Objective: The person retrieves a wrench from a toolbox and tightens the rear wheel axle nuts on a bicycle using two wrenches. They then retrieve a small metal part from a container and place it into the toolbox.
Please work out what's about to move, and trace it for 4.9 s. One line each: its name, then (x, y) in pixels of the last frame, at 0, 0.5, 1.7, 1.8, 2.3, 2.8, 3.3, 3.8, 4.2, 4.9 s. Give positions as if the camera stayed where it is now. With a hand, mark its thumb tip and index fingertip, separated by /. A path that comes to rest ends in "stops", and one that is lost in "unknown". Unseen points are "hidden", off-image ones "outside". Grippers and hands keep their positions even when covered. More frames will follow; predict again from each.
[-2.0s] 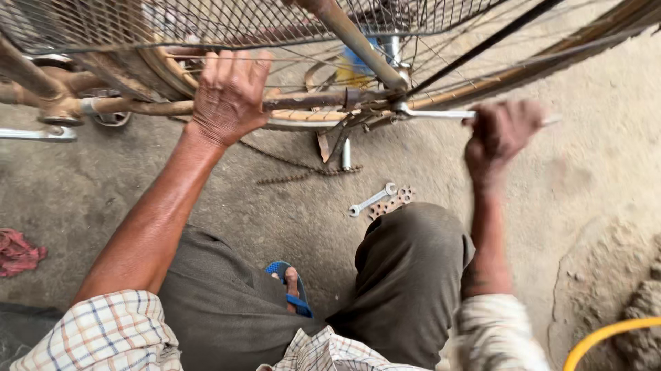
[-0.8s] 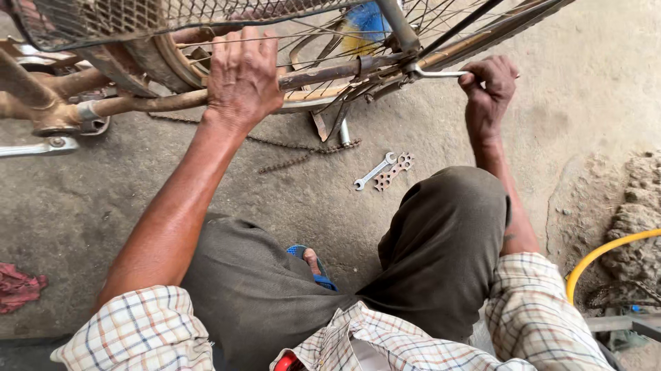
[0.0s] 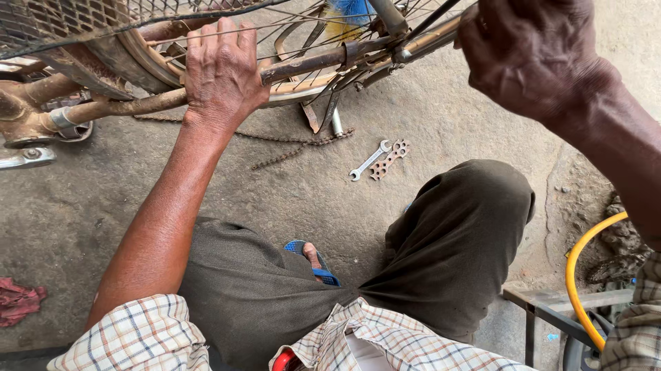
long silver ring wrench: (454, 25) (432, 27) (446, 26) (431, 34) (460, 20) (454, 27) (483, 30) (484, 33) (478, 23) (559, 60)
left hand: (273, 62)/(241, 32) (271, 58)/(242, 35) (269, 59)/(241, 23) (280, 69)/(242, 28) (271, 61)/(242, 32) (269, 60)/(239, 34) (251, 60)/(235, 34) (246, 62)/(235, 45) (234, 64)/(233, 44) (276, 65)/(239, 25)
right hand: (491, 30)/(496, 37) (471, 29)/(481, 36) (478, 29)/(478, 26) (474, 35)/(483, 40) (492, 36)/(481, 22) (482, 18)/(482, 17) (475, 30)/(475, 29) (473, 30)/(471, 30) (470, 27)/(468, 31) (559, 59)/(567, 55)

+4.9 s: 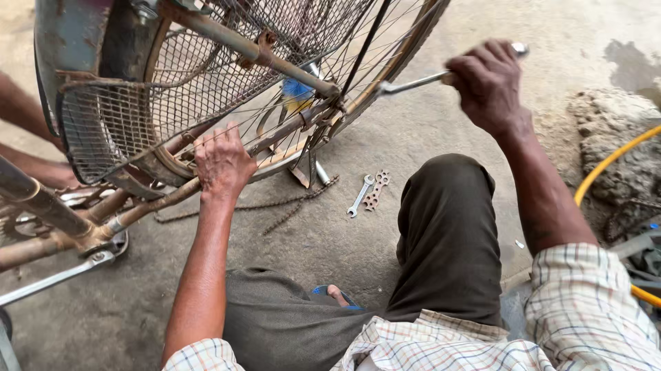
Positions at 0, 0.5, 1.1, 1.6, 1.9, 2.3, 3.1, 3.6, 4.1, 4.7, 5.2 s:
long silver ring wrench: (449, 74) hidden hidden hidden (489, 168) (608, 108) outside outside hidden hidden hidden
left hand: (262, 144)/(229, 126) (238, 147)/(228, 122) (246, 147)/(229, 127) (250, 177)/(232, 157) (347, 195)/(337, 171) outside outside outside outside outside outside
right hand: (449, 74)/(452, 70) (496, 300)/(504, 295) (492, 303)/(494, 303) (500, 263)/(497, 265) (501, 177)/(499, 178) (651, 125)/(631, 114) outside outside outside outside outside

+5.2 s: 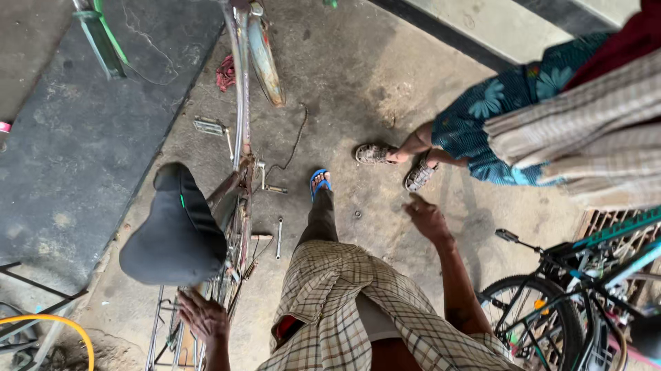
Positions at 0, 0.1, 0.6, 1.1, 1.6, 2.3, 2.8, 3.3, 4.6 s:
left hand: (205, 294)/(184, 283) (205, 291)/(181, 281) (244, 252)/(227, 265) (364, 78)/(360, 89) (337, 15)/(339, 26) outside outside outside outside
right hand: (410, 213)/(410, 195) (394, 208)/(399, 195) (401, 105)/(399, 108) outside outside outside outside outside outside

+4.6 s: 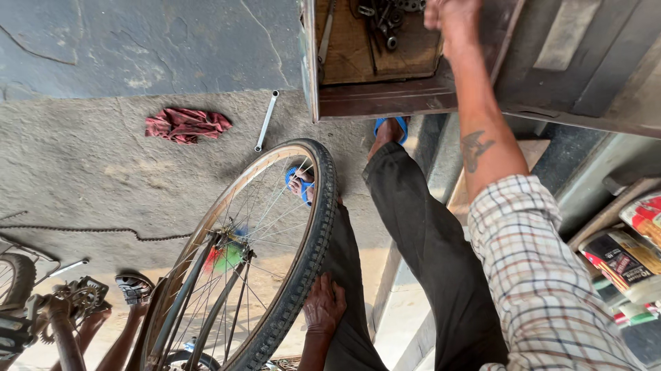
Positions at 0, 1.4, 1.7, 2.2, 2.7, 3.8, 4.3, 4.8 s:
short piece of bicycle chain: hidden hidden (341, 254) (331, 250) (334, 254) hidden hidden (343, 309)
left hand: (335, 284)/(328, 274) (352, 269)/(329, 248) (343, 267)/(326, 250) (339, 261)/(326, 256) (336, 261)/(331, 265) (312, 290)/(307, 285) (330, 300)/(321, 297) (346, 321)/(337, 315)
right hand: outside (353, 259)/(346, 251) (343, 260)/(339, 257) (341, 249)/(329, 245) (345, 245)/(339, 243) (435, 294)/(436, 289) (593, 264)/(589, 265) (626, 269)/(632, 270)

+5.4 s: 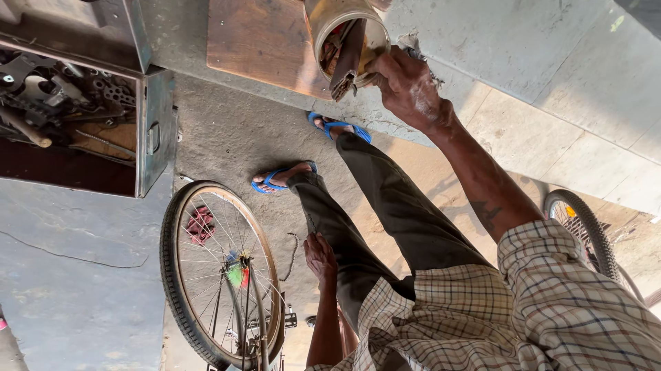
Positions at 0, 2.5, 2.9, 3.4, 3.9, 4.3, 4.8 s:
short piece of bicycle chain: hidden (321, 211) (322, 207) (320, 206) (321, 202) (321, 202) (287, 184)
red-labelled jar of tools: (347, 39) (518, 1) stops
clear plastic jar of small parts: hidden hidden hidden hidden outside outside (300, 79)
small jar with green lid: hidden hidden (453, 21) (443, 11) stops
left hand: (318, 233)/(317, 235) (328, 219)/(327, 220) (329, 213)/(330, 219) (324, 210)/(325, 213) (327, 207)/(329, 210) (327, 208)/(328, 210) (296, 194)/(307, 182)
right hand: (374, 72)/(375, 69) outside (460, 22)/(457, 10) (444, 2)/outside outside (366, 1)/outside (356, 126)/(349, 121)

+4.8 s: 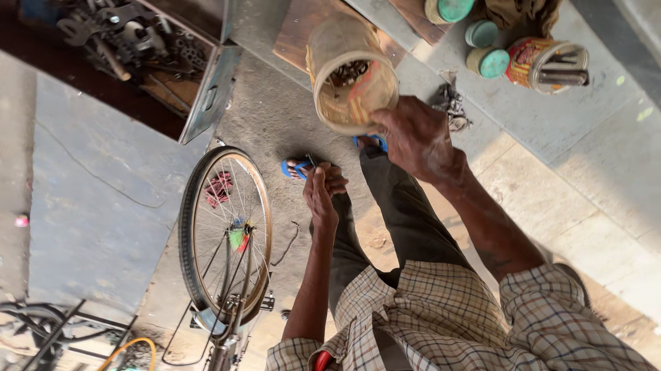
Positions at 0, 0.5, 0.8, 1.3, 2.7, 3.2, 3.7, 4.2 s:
short piece of bicycle chain: (312, 163) (168, 286) outside outside outside outside outside outside
clear plastic jar of small parts: (351, 74) (226, 348) outside outside outside outside outside outside
left hand: (317, 172)/(328, 167) (178, 311)/(198, 284) outside outside outside outside outside outside
right hand: (382, 120)/(378, 113) outside outside outside outside outside outside outside

